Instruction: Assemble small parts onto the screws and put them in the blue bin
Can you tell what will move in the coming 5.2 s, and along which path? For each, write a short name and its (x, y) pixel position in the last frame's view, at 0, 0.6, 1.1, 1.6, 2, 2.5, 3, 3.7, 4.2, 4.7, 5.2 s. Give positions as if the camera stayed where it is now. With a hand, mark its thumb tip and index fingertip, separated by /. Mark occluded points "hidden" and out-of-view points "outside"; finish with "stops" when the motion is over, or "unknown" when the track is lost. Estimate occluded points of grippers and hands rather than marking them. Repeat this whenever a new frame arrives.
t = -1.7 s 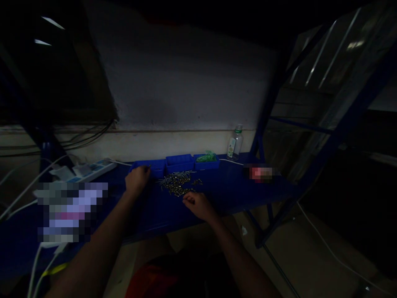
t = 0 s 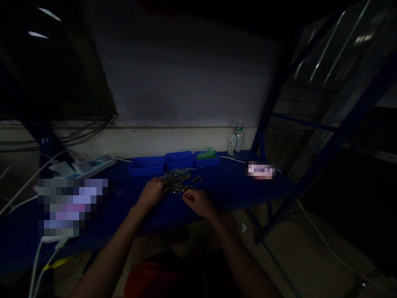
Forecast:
left hand: (168, 189)/(170, 187) (171, 190)/(172, 192) (180, 200)/(181, 198) (181, 200)/(183, 198) (181, 199)/(182, 198) (182, 201)/(184, 200) (180, 199)/(182, 198) (180, 199)/(182, 199) (180, 197)/(183, 197) (183, 200)/(184, 204) (181, 199)/(184, 201)

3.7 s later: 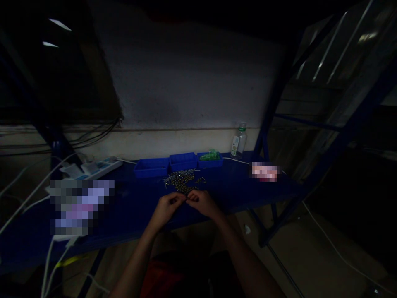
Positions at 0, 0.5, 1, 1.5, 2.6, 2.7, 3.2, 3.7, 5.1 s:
left hand: (185, 199)/(186, 199) (184, 197)/(187, 197) (188, 200)/(189, 204) (186, 199)/(188, 201) (184, 201)/(186, 202) (183, 199)/(185, 200) (158, 165)/(154, 164) (186, 201)/(190, 200) (187, 199)/(186, 199)
right hand: (187, 201)/(187, 200) (189, 199)/(187, 197) (188, 199)/(186, 197) (188, 199)/(187, 197) (190, 197)/(188, 198) (193, 192)/(191, 193) (206, 183)/(205, 179) (203, 186)/(201, 187) (190, 197)/(188, 201)

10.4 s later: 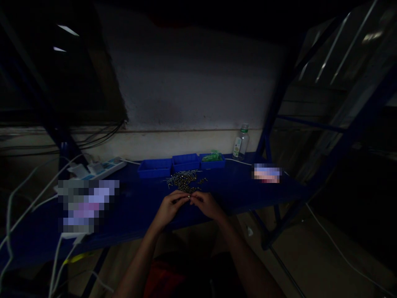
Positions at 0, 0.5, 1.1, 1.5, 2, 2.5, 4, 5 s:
small metal screw: (189, 196) (191, 197) (189, 197) (158, 165) hidden hidden hidden hidden
left hand: (188, 199)/(191, 197) (191, 200)/(194, 201) (188, 201)/(191, 199) (163, 166)/(161, 162) (192, 200)/(195, 198) (190, 197)/(192, 196) (191, 199)/(190, 200) (188, 196)/(190, 195)
right hand: (192, 198)/(190, 202) (194, 197)/(191, 198) (192, 200)/(190, 200) (194, 197)/(191, 196) (208, 182)/(210, 180) (207, 180)/(206, 182) (190, 198)/(191, 202) (191, 199)/(190, 197)

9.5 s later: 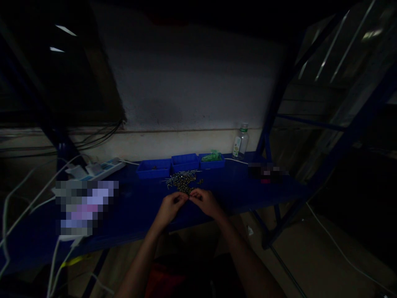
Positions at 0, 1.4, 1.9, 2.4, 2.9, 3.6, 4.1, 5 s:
left hand: (188, 198)/(190, 199) (176, 184)/(178, 180) (190, 199)/(194, 198) stops
right hand: (190, 198)/(189, 196) (192, 197)/(190, 195) (245, 181)/(247, 174) (271, 181)/(284, 168) (271, 178)/(282, 169) (271, 177)/(282, 169) (275, 172)/(283, 170) (264, 169)/(278, 163)

